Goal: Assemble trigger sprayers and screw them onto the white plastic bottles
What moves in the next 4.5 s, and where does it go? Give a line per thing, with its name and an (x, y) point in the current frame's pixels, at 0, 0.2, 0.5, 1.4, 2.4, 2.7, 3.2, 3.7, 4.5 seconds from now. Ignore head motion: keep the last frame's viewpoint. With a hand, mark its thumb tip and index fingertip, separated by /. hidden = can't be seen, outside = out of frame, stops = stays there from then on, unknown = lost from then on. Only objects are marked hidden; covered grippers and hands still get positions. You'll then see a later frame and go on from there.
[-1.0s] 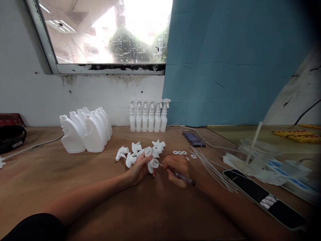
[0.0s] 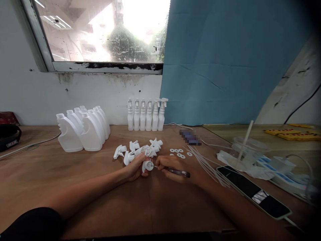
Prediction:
small dark-handled screwdriver: (176, 171) (176, 167) (171, 175) (190, 142) (183, 142) (185, 141) (183, 141) (187, 139) (200, 141)
white trigger sprayer head: (147, 165) (147, 165) (145, 163) (155, 170) (155, 175) stops
white plastic bottle: (130, 120) (130, 120) (130, 120) (130, 120) (130, 120) (131, 119) (131, 119) (124, 112) (149, 148)
white trigger sprayer head: (129, 103) (129, 103) (129, 103) (129, 103) (129, 103) (131, 103) (130, 102) (125, 87) (186, 129)
left hand: (151, 160)/(150, 160) (150, 160)/(150, 161) (149, 159)/(151, 160) (160, 170)/(159, 163) (139, 130)/(139, 126) (132, 119)/(128, 116) (132, 119)/(125, 114) (120, 112)/(119, 107) (171, 154)/(166, 138)
right hand: (164, 171)/(163, 173) (162, 168)/(162, 170) (158, 170)/(154, 167) (178, 140)/(171, 142) (178, 145)/(178, 152) (179, 143)/(181, 149) (178, 143)/(179, 149) (177, 136)/(174, 140) (181, 133)/(184, 140)

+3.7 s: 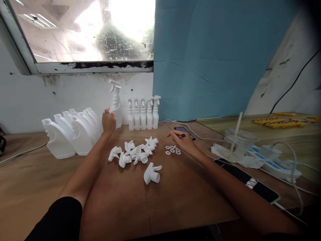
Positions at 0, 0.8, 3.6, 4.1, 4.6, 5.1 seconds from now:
small dark-handled screwdriver: (181, 136) (193, 137) (190, 128) (181, 135) (176, 150) (177, 148)
white plastic bottle: (116, 112) (141, 149) (53, 149) stops
white trigger sprayer head: (115, 86) (176, 126) (181, 122) (171, 128) (154, 143) (141, 160)
left hand: (112, 113)/(111, 108) (165, 153)/(159, 136) (40, 116)/(17, 110) outside (151, 156)/(154, 153) (144, 153)/(150, 156)
right hand: (171, 134)/(169, 137) (174, 130)/(178, 137) (182, 126)/(181, 126) (173, 132)/(173, 132) (163, 148)/(159, 142) (166, 143)/(160, 149)

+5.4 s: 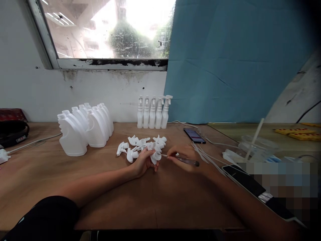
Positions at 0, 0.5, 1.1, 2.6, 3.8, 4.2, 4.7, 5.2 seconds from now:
small dark-handled screwdriver: (185, 161) (185, 159) (180, 168) (197, 137) (186, 144) (195, 139) (207, 138) (201, 143)
white trigger sprayer head: (156, 156) (154, 161) (152, 159) (141, 142) hidden hidden hidden hidden
white plastic bottle: (140, 118) (140, 118) (140, 118) (140, 118) (139, 117) (137, 116) (156, 151) (150, 153)
white trigger sprayer head: (140, 100) (140, 100) (140, 100) (140, 100) (139, 99) (146, 86) (193, 126) (187, 128)
left hand: (155, 150)/(155, 152) (156, 154)/(154, 153) (154, 151)/(156, 157) (146, 142)/(145, 140) (142, 121)/(140, 118) (133, 120)/(133, 115) (159, 150)/(159, 141) (167, 155)/(164, 144)
right hand: (170, 156)/(171, 159) (169, 160)/(174, 165) (165, 164)/(161, 162) (187, 137)/(190, 144) (176, 143)/(176, 148) (178, 136)/(176, 138) (186, 132)/(186, 137) (181, 137)/(180, 132)

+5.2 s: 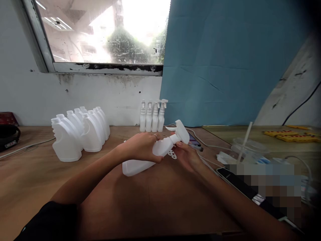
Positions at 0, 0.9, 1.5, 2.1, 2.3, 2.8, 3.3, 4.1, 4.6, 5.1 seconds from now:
small dark-handled screwdriver: (195, 146) (201, 142) (201, 139) (217, 133) (216, 133) (221, 129) (217, 131) (210, 132) (208, 133) (192, 138)
white plastic bottle: (67, 143) (67, 143) (67, 143) (67, 143) (67, 143) (65, 136) (66, 137) (72, 134) (75, 131) (69, 132)
white plastic bottle: (145, 157) (132, 175) (94, 143) (89, 143) (87, 144) (89, 141) (88, 140) (89, 137) stops
white trigger sprayer head: (180, 132) (197, 127) (193, 122) (207, 117) (205, 119) (203, 122) (202, 120) (194, 124) (192, 125) (186, 132)
thin translucent dip tube: hidden (175, 144) (171, 137) (178, 145) (183, 151) (203, 162) (200, 163) (198, 167) (197, 169) (201, 166)
left hand: (162, 159)/(159, 148) (144, 168)/(165, 152) (98, 131)/(87, 114) (98, 130)/(81, 115) (96, 137)/(69, 118) (91, 144)/(61, 130) (92, 143)/(59, 132) (91, 141)/(68, 131) (94, 138)/(73, 128) (90, 140)/(72, 129)
right hand: (175, 141)/(175, 136) (193, 139)/(188, 134) (190, 129)/(189, 130) (204, 124)/(203, 124) (204, 124)/(201, 124) (202, 124)/(209, 132) (199, 126)/(203, 130) (192, 129)/(199, 134) (191, 130)/(197, 135) (190, 137)/(188, 136)

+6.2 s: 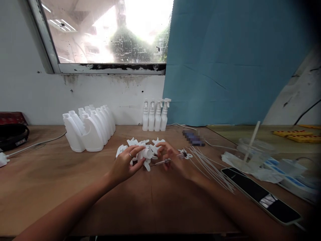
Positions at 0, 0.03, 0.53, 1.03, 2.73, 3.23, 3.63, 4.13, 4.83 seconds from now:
small dark-handled screwdriver: (172, 159) (169, 158) (173, 163) (168, 170) (185, 149) (193, 138) (198, 138) (194, 139) (200, 143)
white trigger sprayer head: (145, 155) (145, 154) (144, 156) (142, 156) (139, 170) stops
white plastic bottle: (145, 121) (145, 121) (145, 121) (145, 121) (145, 121) (146, 121) (143, 121) (139, 122) (151, 151)
white trigger sprayer head: (146, 104) (146, 104) (146, 104) (146, 104) (146, 104) (146, 104) (144, 105) (136, 103) (189, 131)
left hand: (144, 159)/(147, 148) (143, 159)/(146, 147) (145, 162)/(144, 151) (143, 161)/(142, 152) (145, 125)/(142, 117) (146, 119)/(143, 117) (145, 117)/(142, 116) (141, 119)/(138, 117) (143, 152)/(156, 144)
right hand: (167, 149)/(158, 154) (170, 146)/(160, 153) (165, 163)/(159, 158) (164, 169)/(155, 166) (174, 146)/(179, 154) (185, 132)/(175, 141) (188, 130)/(181, 142) (183, 131)/(178, 140) (182, 140)/(178, 134)

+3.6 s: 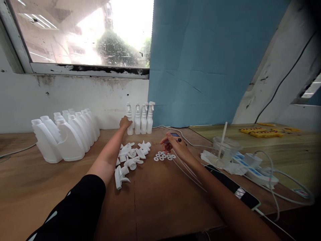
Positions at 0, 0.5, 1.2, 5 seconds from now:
white plastic bottle: (129, 125) (125, 125) (132, 156) (40, 151)
white trigger sprayer head: (129, 108) (121, 107) (165, 134) hidden
left hand: (131, 120)/(128, 119) (127, 122)/(124, 120) (124, 158)/(138, 148) (36, 139)/(28, 138)
right hand: (168, 132)/(162, 144) (164, 134)/(160, 142) (162, 143)/(159, 136) unknown

